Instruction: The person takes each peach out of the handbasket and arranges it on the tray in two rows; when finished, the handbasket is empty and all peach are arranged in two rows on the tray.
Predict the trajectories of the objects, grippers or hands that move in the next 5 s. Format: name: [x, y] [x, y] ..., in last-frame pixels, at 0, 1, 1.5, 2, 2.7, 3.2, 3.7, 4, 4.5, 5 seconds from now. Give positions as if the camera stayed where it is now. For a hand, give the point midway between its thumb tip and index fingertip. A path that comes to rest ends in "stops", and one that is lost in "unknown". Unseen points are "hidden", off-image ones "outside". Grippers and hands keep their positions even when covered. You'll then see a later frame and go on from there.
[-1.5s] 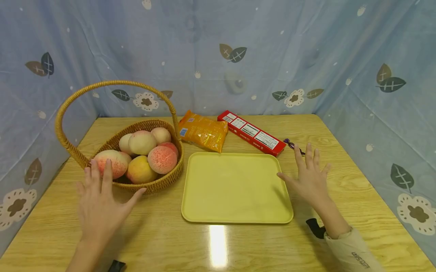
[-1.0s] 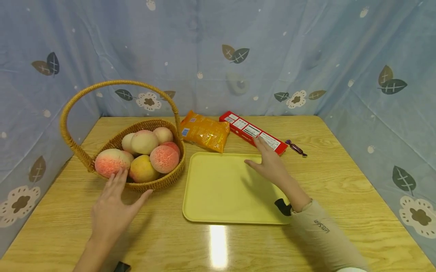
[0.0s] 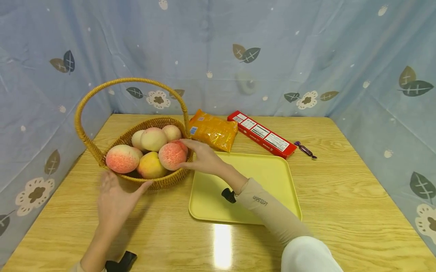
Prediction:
pink speckled peach: [172, 156] [171, 156] [177, 150] [204, 146] [208, 159] stops
right hand: [178, 154] [172, 156] [178, 151] [207, 144] [212, 161] [211, 159] [208, 155] [191, 139] [123, 162] [121, 158]

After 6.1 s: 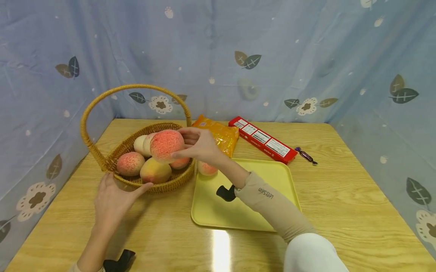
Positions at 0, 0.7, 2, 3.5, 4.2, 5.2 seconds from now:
pink and cream speckled peach: [168, 146] [220, 150] [230, 163] stops
right hand: [175, 143] [229, 147] [232, 164] [169, 142] [157, 137] [159, 142]

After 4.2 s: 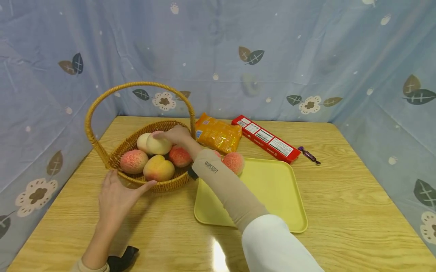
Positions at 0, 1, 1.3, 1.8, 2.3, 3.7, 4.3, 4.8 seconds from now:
cream peach with pink blush: [159, 144] [161, 143] [174, 141] [207, 143] [240, 152] [256, 164] stops
right hand: [161, 136] [163, 140] [176, 139] [212, 141] [246, 153] [260, 162] [258, 160] [256, 160]

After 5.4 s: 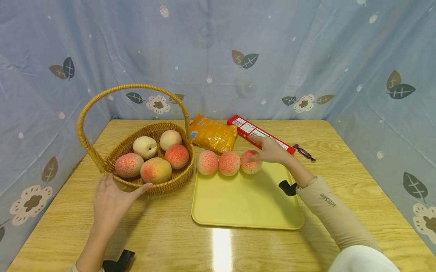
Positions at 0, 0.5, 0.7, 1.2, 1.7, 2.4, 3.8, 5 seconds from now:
yellow peach with red blush: [156, 171] [156, 171] [156, 171] [154, 172] [153, 170] [164, 158] [257, 157] [276, 165]
right hand: [248, 149] [185, 155] [165, 162] [146, 173] [148, 171] [164, 156] [263, 151] [277, 161]

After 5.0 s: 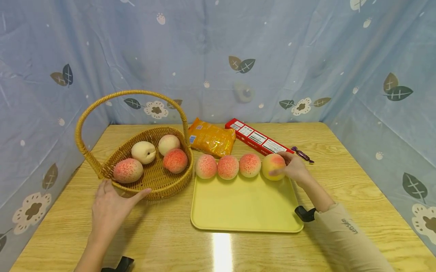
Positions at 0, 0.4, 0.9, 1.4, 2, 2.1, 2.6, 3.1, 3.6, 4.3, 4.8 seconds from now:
deep red peach: [175, 161] [175, 161] [175, 161] [175, 161] [175, 162] [174, 162] [168, 168] [166, 169] [167, 168] [169, 157] [184, 157]
right hand: [275, 163] [274, 164] [273, 152] [226, 153] [173, 155] [175, 156] [165, 168] [162, 168] [162, 168] [168, 154] [183, 155]

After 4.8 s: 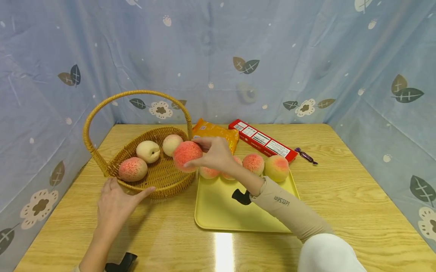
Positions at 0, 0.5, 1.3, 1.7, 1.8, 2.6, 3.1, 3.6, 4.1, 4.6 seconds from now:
deep red peach: [187, 156] [206, 173] [210, 194] [209, 195] stops
right hand: [187, 155] [205, 171] [209, 193] [210, 192] [211, 192] [212, 195] [193, 167] [167, 146] [166, 140] [170, 151]

